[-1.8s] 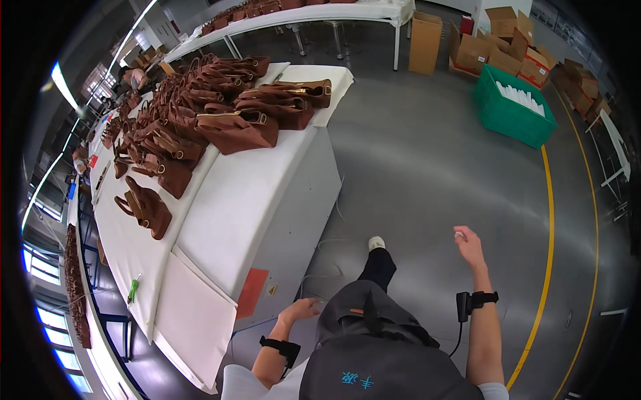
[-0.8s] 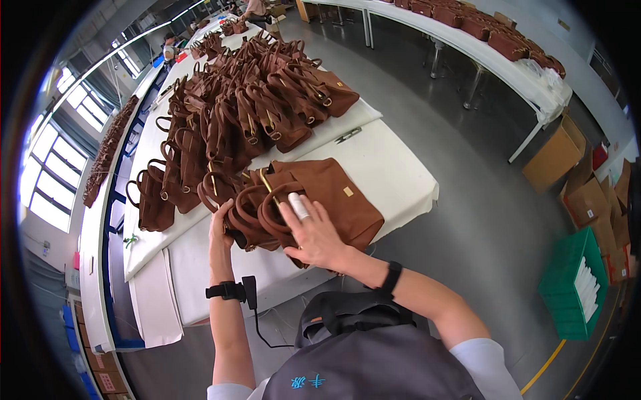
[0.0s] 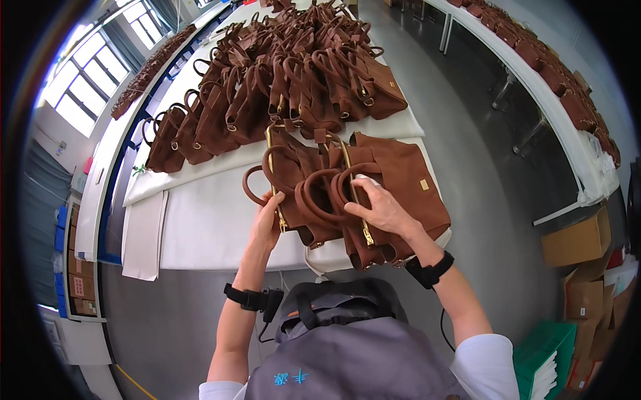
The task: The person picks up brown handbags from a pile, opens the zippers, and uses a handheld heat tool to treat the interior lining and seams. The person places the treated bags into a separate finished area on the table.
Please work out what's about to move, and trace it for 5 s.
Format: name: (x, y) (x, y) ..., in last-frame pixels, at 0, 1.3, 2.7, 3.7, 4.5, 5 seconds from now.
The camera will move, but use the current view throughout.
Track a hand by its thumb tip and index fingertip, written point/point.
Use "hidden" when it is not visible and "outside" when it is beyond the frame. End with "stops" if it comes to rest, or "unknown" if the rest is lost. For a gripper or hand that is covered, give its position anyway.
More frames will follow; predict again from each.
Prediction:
large bunch of brown handbags: (280, 105) (280, 105) (298, 115) (284, 128) (176, 146) (177, 371)
left hand: (279, 194)/(278, 190) (205, 142)/(216, 134) (266, 112)/(263, 96) (226, 107)/(231, 110) (125, 192)/(126, 178) outside
right hand: (350, 203)/(358, 179) (360, 140)/(372, 133) (261, 91)/(279, 77) (256, 102)/(266, 83) (112, 186)/(93, 169) outside

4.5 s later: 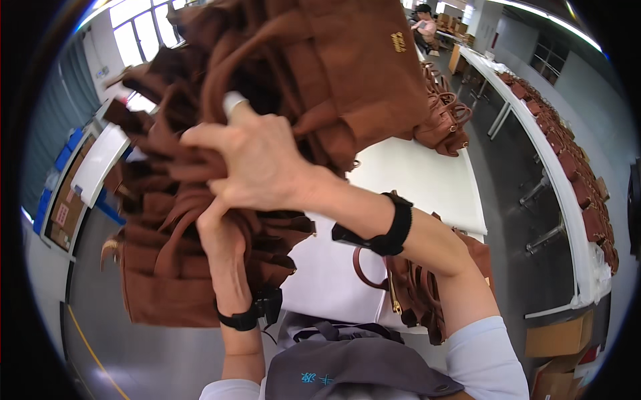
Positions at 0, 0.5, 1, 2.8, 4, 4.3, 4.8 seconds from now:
large bunch of brown handbags: (260, 150) (171, 394) outside (110, 173) (173, 84) (182, 78) (208, 57)
left hand: (224, 198)/(227, 176) outside outside (94, 184)/(98, 181) (156, 87)/(158, 87) (165, 80)/(167, 80) (190, 58)/(192, 59)
right hand: (217, 186)/(192, 142) outside outside (93, 172)/(98, 165) (157, 79)/(162, 75) (166, 75)/(169, 71) (192, 52)/(195, 49)

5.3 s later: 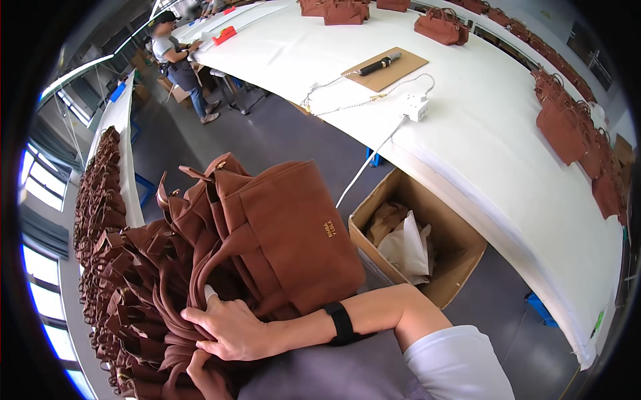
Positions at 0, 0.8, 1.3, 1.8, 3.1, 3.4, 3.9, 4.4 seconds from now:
large bunch of brown handbags: (235, 270) (181, 120) (229, 37) (264, 23) hidden hidden hidden hidden
left hand: (201, 344)/(204, 332) (155, 148)/(157, 139) (217, 43)/(224, 39) (267, 18)/(274, 20) (253, 13)/(253, 9) (279, 26)/(290, 21) (303, 34)/(305, 36) (293, 44)/(298, 42)
right hand: (201, 342)/(185, 307) (155, 134)/(163, 118) (222, 35)/(231, 29) (276, 14)/(282, 11) (320, 13)/(328, 16) (327, 15)/(328, 16) (335, 40)/(342, 38) (286, 46)/(295, 42)

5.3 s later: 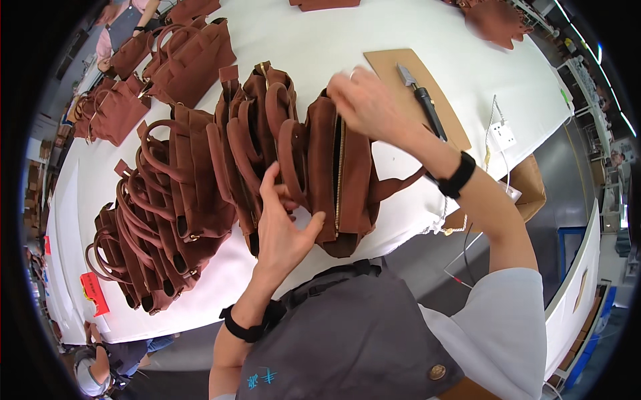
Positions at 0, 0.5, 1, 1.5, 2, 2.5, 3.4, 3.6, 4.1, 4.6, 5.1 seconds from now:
brown zippered handbag: (340, 175) (345, 170) (350, 178) (352, 195) stops
brown zippered handbag: (275, 125) (275, 125) (275, 125) (275, 125) (284, 129) (281, 122) (280, 162) stops
brown zippered handbag: (238, 160) (238, 160) (238, 160) (238, 160) (238, 160) (238, 160) (218, 193) (218, 197) (217, 185) (204, 205) (190, 231)
left hand: (313, 211)/(281, 170) (291, 185)/(272, 164) (340, 223)/(319, 181) (302, 231)/(286, 205) (288, 192)/(284, 185) (282, 185)/(283, 179) (224, 236)/(205, 227) (237, 232)/(228, 223) (235, 227)/(235, 220) (243, 249)/(233, 241) (219, 222)/(202, 211)
right hand: (343, 101)/(343, 95) (382, 205)/(388, 200) (330, 153)/(341, 150) (314, 106)/(313, 116) (310, 165)/(305, 161) (301, 178)/(296, 166) (191, 162)/(193, 155) (210, 171)/(235, 159) (253, 217)/(249, 213) (210, 69)/(209, 66) (211, 203)/(214, 182)

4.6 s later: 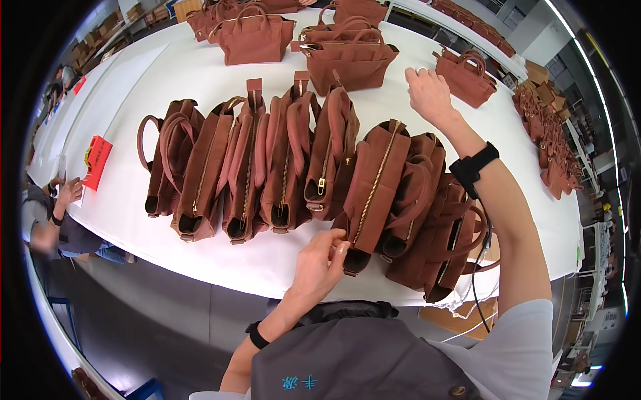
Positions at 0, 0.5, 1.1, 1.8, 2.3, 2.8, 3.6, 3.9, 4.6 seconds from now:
brown zippered handbag: (376, 190) (360, 201) stops
brown zippered handbag: (330, 150) (339, 147) (340, 146) (347, 157) (327, 161) stops
brown zippered handbag: (287, 160) (287, 160) (287, 160) (287, 160) (282, 164) (287, 162) (300, 168) (284, 161) (284, 161)
left hand: (343, 242)/(336, 231) (331, 207)/(313, 187) (327, 209)/(318, 189) (332, 225)/(325, 205) (271, 225)/(251, 211) (276, 231)/(256, 207) (278, 244)/(269, 230) (238, 232)/(219, 220) (221, 227)/(217, 223)
right hand: (399, 91)/(399, 88) (335, 188)/(346, 173) (341, 194)/(340, 186) (367, 79)/(366, 76) (305, 168)/(304, 168) (292, 216)/(289, 207) (326, 72)/(332, 71) (246, 152)/(248, 149) (250, 223)/(250, 223)

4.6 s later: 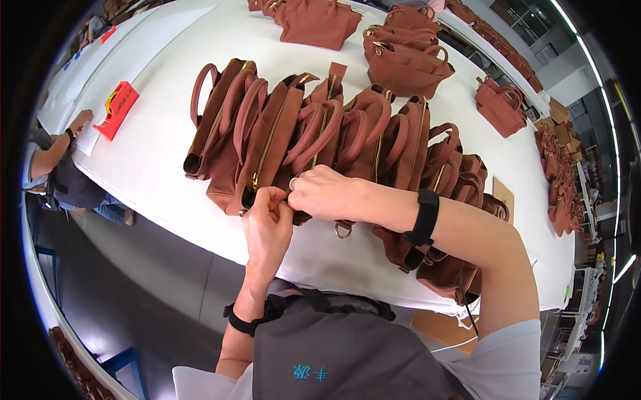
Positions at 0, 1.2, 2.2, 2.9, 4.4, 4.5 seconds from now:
brown zippered handbag: (265, 148) (265, 148) (277, 149) (283, 163) (307, 193) (307, 193)
left hand: (281, 203)/(278, 198) (290, 223)/(279, 218) (253, 203)/(241, 183) (248, 222)/(239, 207) (214, 172)/(207, 169) (217, 172)/(207, 170)
right hand: (311, 204)/(310, 204) (361, 61)/(357, 60) (266, 192)/(272, 174) (312, 38)/(312, 38) (233, 138)/(223, 136) (235, 130)/(225, 129)

